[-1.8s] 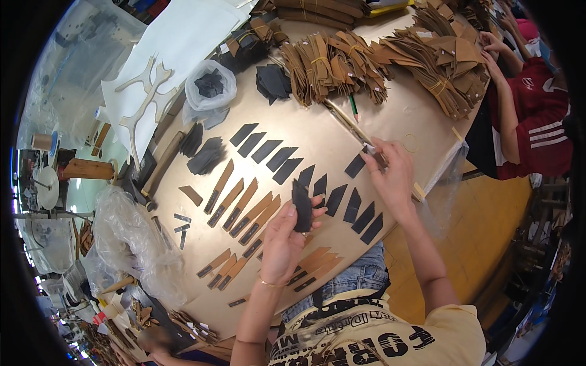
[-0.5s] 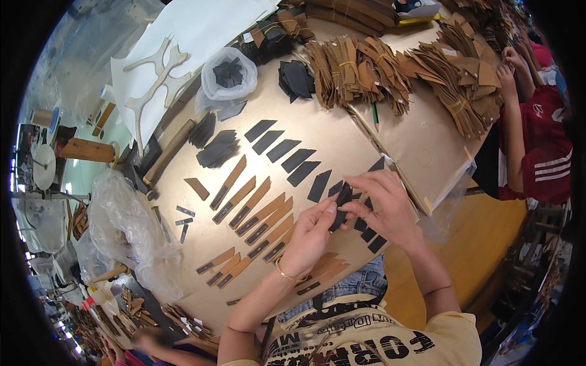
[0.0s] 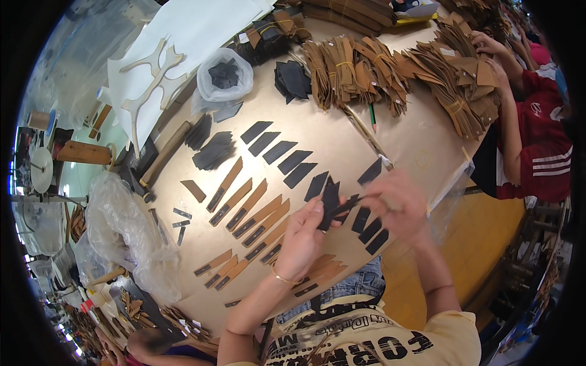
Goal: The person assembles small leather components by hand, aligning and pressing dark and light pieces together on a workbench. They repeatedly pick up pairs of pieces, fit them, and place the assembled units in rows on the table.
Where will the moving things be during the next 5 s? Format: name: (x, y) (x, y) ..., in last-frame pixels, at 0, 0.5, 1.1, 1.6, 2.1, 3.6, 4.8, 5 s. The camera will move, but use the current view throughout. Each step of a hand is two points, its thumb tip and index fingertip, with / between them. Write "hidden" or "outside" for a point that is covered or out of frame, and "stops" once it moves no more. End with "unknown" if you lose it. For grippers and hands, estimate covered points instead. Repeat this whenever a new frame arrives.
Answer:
stack of black leather pieces: (329, 201) (292, 210) (318, 197) (321, 189) (282, 187) (193, 129) stops
black angled leather piece: (346, 206) (354, 166) (342, 158) stops
black angled leather piece: hidden hidden hidden hidden (338, 153) (324, 133) (318, 132) (318, 132)
tan leather strip with dark tab: (234, 303) (234, 303) (234, 303) (234, 303) (234, 303) (234, 303) (256, 295) (251, 294)
left hand: (318, 203)/(336, 194) (283, 209)/(299, 198) (309, 199)/(324, 188) (312, 189)/(330, 177) (272, 188)/(288, 174) (194, 129)/(189, 119) (258, 300)/(253, 293) (246, 297)/(243, 292)
right hand: (361, 200)/(364, 192) (360, 154)/(360, 148) (357, 167)/(354, 147) (329, 195)/(332, 169) (346, 139)/(349, 135) (332, 118)/(334, 116) (374, 196)/(372, 190) (412, 204)/(415, 196)

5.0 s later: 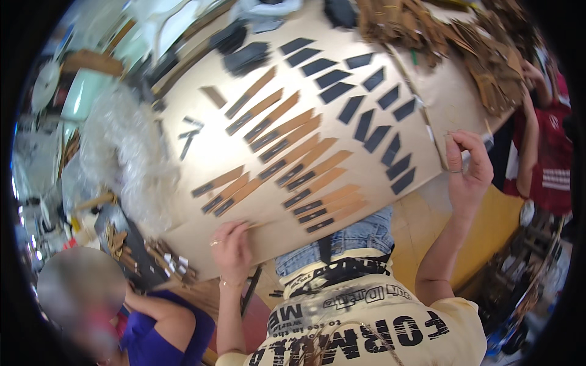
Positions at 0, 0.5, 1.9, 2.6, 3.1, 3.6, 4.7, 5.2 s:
tan leather strip with dark tab: (255, 224) (415, 201) (407, 206) (401, 211) (402, 202) (406, 193) (401, 188) (402, 186)
left hand: (246, 231)/(245, 224) (395, 209)/(398, 204) (372, 223)/(376, 214) (382, 228)/(382, 218) (377, 220)/(379, 208) (382, 210)/(379, 202) (375, 209)/(388, 195) (376, 207)/(388, 193)
right hand: (447, 142)/(451, 134) (422, 204)/(410, 180) (419, 220)/(419, 211) (415, 224)/(412, 208) (411, 216)/(410, 204) (418, 193)/(417, 181) (410, 185)/(412, 171) (410, 184)/(412, 171)

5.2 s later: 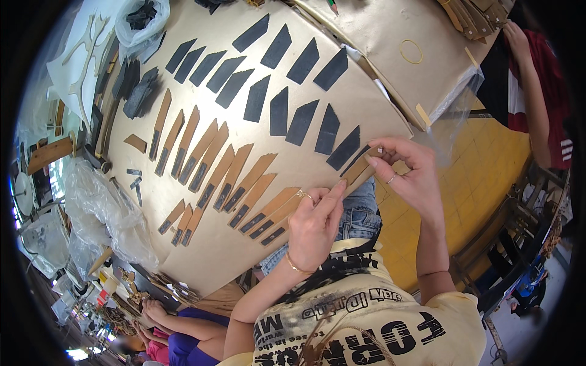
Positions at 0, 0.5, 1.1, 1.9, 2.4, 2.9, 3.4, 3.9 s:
tan leather strip with dark tab: (353, 177) (352, 174) (354, 174) (356, 171) (356, 170) (359, 166) (359, 166) (361, 177)
left hand: (337, 198)/(345, 180) (338, 199)/(345, 179) (338, 202)/(341, 180) (341, 201)/(342, 181) (342, 202)/(343, 180) (362, 197)/(361, 174) (362, 197)/(362, 175) (361, 202)/(358, 188)
right hand: (372, 162)/(372, 144) (373, 161)/(373, 145) (372, 162)/(379, 137) (379, 153)/(391, 122) (379, 154)/(385, 134) (379, 155)/(383, 134) (379, 155)/(385, 133) (371, 192)/(376, 183)

